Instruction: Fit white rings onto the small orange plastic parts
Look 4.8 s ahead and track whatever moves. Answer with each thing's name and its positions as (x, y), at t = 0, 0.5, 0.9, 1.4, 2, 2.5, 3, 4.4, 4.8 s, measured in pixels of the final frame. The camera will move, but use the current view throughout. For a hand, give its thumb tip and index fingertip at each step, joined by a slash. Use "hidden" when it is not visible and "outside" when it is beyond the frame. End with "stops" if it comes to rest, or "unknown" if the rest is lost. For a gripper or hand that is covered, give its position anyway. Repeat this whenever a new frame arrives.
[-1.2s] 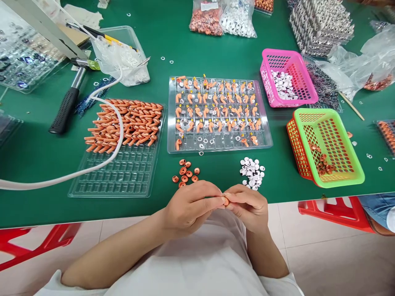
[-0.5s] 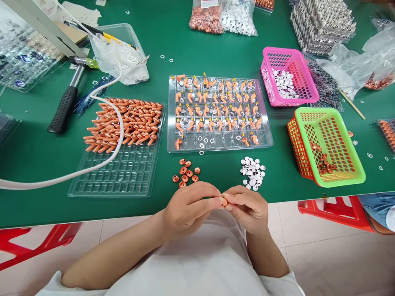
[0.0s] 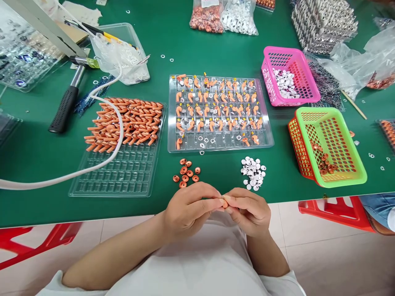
left hand: (214, 203)/(226, 206) (213, 202)/(225, 206) (213, 203)/(226, 205) (209, 198)/(222, 197) (212, 201)/(224, 198) (222, 195)/(220, 198) (226, 199)/(223, 203) (223, 199)/(230, 199) (218, 206)/(235, 201)
right hand: (229, 208)/(227, 200) (230, 207)/(226, 199) (226, 208)/(225, 197) (224, 201)/(221, 195) (222, 200)/(219, 193) (229, 201)/(223, 194) (230, 203)/(222, 199) (225, 203)/(222, 192) (227, 205)/(226, 195)

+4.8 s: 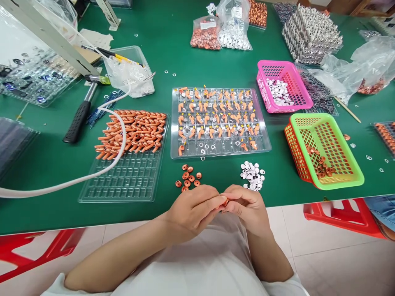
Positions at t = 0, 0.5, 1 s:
left hand: (218, 208)/(235, 203) (217, 207)/(234, 201) (225, 204)/(221, 202)

